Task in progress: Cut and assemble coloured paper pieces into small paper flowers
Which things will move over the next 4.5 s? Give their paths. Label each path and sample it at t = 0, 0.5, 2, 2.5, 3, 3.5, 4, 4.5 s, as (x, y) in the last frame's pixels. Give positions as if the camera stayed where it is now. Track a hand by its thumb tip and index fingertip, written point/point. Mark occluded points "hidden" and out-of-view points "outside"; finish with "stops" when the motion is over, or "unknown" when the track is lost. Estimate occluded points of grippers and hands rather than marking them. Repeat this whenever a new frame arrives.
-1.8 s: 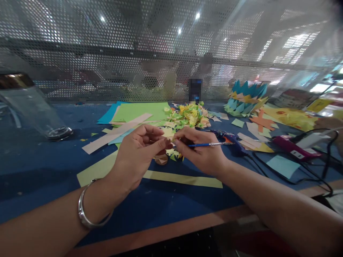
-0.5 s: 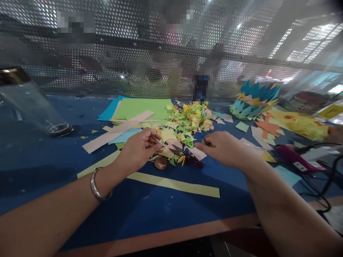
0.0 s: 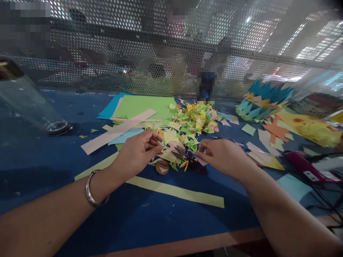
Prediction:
small yellow paper flower: (162, 146) (165, 152) (178, 163) stops
left hand: (165, 148)/(163, 143) (163, 153)/(165, 156) (179, 161)/(173, 163) (176, 160)/(170, 160) stops
right hand: (198, 152)/(204, 155) (200, 145)/(205, 151) (182, 167)/(176, 161) (181, 169)/(174, 158) (182, 167)/(175, 155) (183, 166)/(176, 157) stops

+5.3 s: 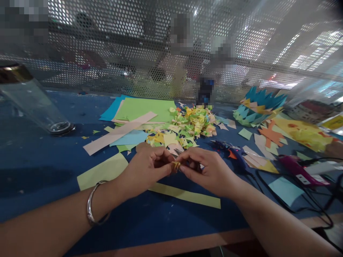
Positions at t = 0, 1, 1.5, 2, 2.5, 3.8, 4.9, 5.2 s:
small yellow paper flower: (176, 166) (175, 168) (175, 167) (175, 178) (176, 180) (180, 165) stops
left hand: (178, 166)/(174, 166) (174, 171)/(176, 165) (176, 164)/(173, 162) (176, 174)/(172, 172) (179, 171)/(173, 176) (173, 167)/(176, 171) (174, 170)/(174, 169) (175, 170)/(174, 167)
right hand: (184, 169)/(177, 168) (182, 173)/(176, 172) (182, 172)/(178, 171) (181, 179)/(174, 173) (179, 183)/(178, 177) (186, 169)/(183, 165) (185, 170)/(182, 167) (183, 169)/(182, 167)

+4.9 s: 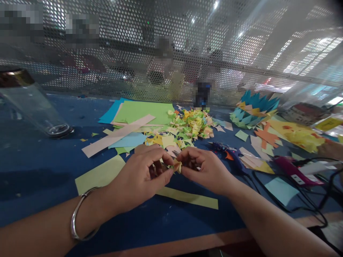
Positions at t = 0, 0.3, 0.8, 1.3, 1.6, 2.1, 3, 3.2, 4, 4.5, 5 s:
small yellow paper flower: (177, 166) (178, 167) (177, 168) (177, 169) (176, 169) (174, 169) (173, 171) (174, 172) (171, 169) (169, 155) (170, 156)
blue hot glue gun: (228, 153) (228, 153) (228, 153) (228, 153) (228, 153) (228, 153) (228, 153) (228, 153) (228, 153) (229, 152) (245, 153)
left hand: (172, 170)/(172, 169) (173, 170)/(172, 168) (174, 173)/(173, 170) (175, 172)/(173, 170) (168, 173)/(173, 171) (164, 173)/(168, 174) (165, 175)/(167, 177) (165, 177)/(166, 178) (166, 169)/(164, 173) (167, 155)/(165, 156) (169, 158)/(164, 156)
right hand: (183, 171)/(180, 168) (181, 170)/(180, 168) (180, 171)/(179, 170) (181, 172)/(179, 170) (181, 173)/(177, 171) (178, 174)/(174, 173) (181, 171)/(175, 174) (179, 174)/(174, 175) (188, 162)/(183, 162) (233, 162)/(239, 162) (256, 169)/(249, 161)

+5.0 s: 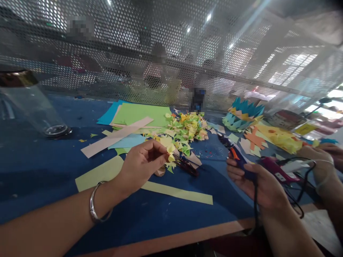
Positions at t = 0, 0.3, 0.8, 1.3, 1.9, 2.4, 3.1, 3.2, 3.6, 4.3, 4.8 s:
small yellow paper flower: (170, 155) (173, 157) (175, 164) (177, 166) (177, 167) (177, 167) (161, 135) (161, 137) (144, 137) (145, 139) (150, 143)
blue hot glue gun: (236, 153) (238, 155) (223, 176) (221, 179) (222, 181) (223, 182) (228, 149) (226, 150) (218, 152) (210, 151) (210, 151)
left hand: (170, 157)/(165, 155) (172, 162)/(167, 160) (174, 168)/(171, 167) (174, 169)/(172, 168) (176, 170)/(171, 170) (175, 171)/(172, 170) (158, 141)/(155, 137) (157, 143)/(154, 140) (143, 141)/(140, 139) (143, 142)/(139, 142) (148, 145)/(145, 145)
right hand: (245, 166)/(239, 160) (238, 166)/(231, 168) (213, 190)/(216, 200) (210, 192)/(212, 196) (210, 195)/(211, 199) (209, 195)/(211, 198) (224, 153)/(220, 159) (222, 151)/(219, 158) (220, 156)/(235, 166) (168, 154)/(167, 156) (167, 151)/(167, 155)

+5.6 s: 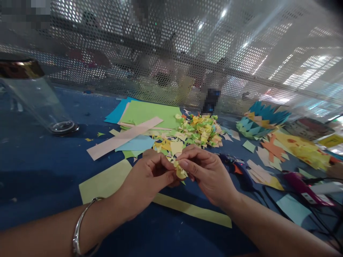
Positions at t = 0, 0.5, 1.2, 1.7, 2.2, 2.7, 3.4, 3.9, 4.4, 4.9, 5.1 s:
small yellow paper flower: (181, 170) (181, 173) (177, 166) (176, 167) (175, 165) (175, 165) (173, 161) (174, 161) (173, 161) (212, 116) (213, 118)
left hand: (183, 172)/(172, 173) (185, 173)/(173, 176) (175, 168)/(168, 167) (170, 167)/(167, 166) (170, 168)/(169, 168) (171, 171)/(169, 169) (171, 166)/(168, 165) (165, 167)/(168, 168) (170, 163)/(170, 166) (169, 162)/(167, 165) (167, 159)/(164, 162)
right hand: (181, 163)/(180, 162) (179, 165)/(179, 163) (183, 162)/(180, 158) (179, 178)/(179, 163) (182, 167)/(180, 165) (181, 165)/(181, 164) (185, 159)/(182, 156) (177, 168)/(180, 165) (181, 165)/(179, 167) (215, 117)/(215, 120) (221, 117)/(221, 121)

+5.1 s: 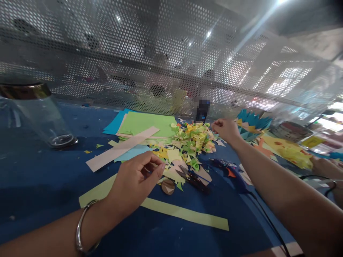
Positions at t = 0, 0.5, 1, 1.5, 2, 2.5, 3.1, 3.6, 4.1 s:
brown cardboard disc: hidden (150, 165) (151, 165) (175, 178) (184, 174) (187, 172) (195, 157) (197, 157) (198, 155)
small light blue paper piece: (137, 151) (137, 151) (137, 151) (140, 152) (142, 153) (151, 157) (170, 158) stops
left hand: (165, 166)/(162, 169) (146, 148)/(146, 147) (153, 168)/(151, 160) (173, 178)/(175, 177) (140, 157)/(144, 148) (150, 158)/(155, 158) (143, 150)/(149, 147) (150, 164)/(143, 158) (166, 164)/(166, 154)
right hand: (213, 125)/(213, 128) (189, 166)/(190, 169) (174, 192)/(175, 187) (178, 181)/(181, 183) (184, 176)/(187, 177) (187, 173)/(189, 175) (197, 156)/(197, 161) (198, 157)/(199, 161) (199, 155)/(200, 160)

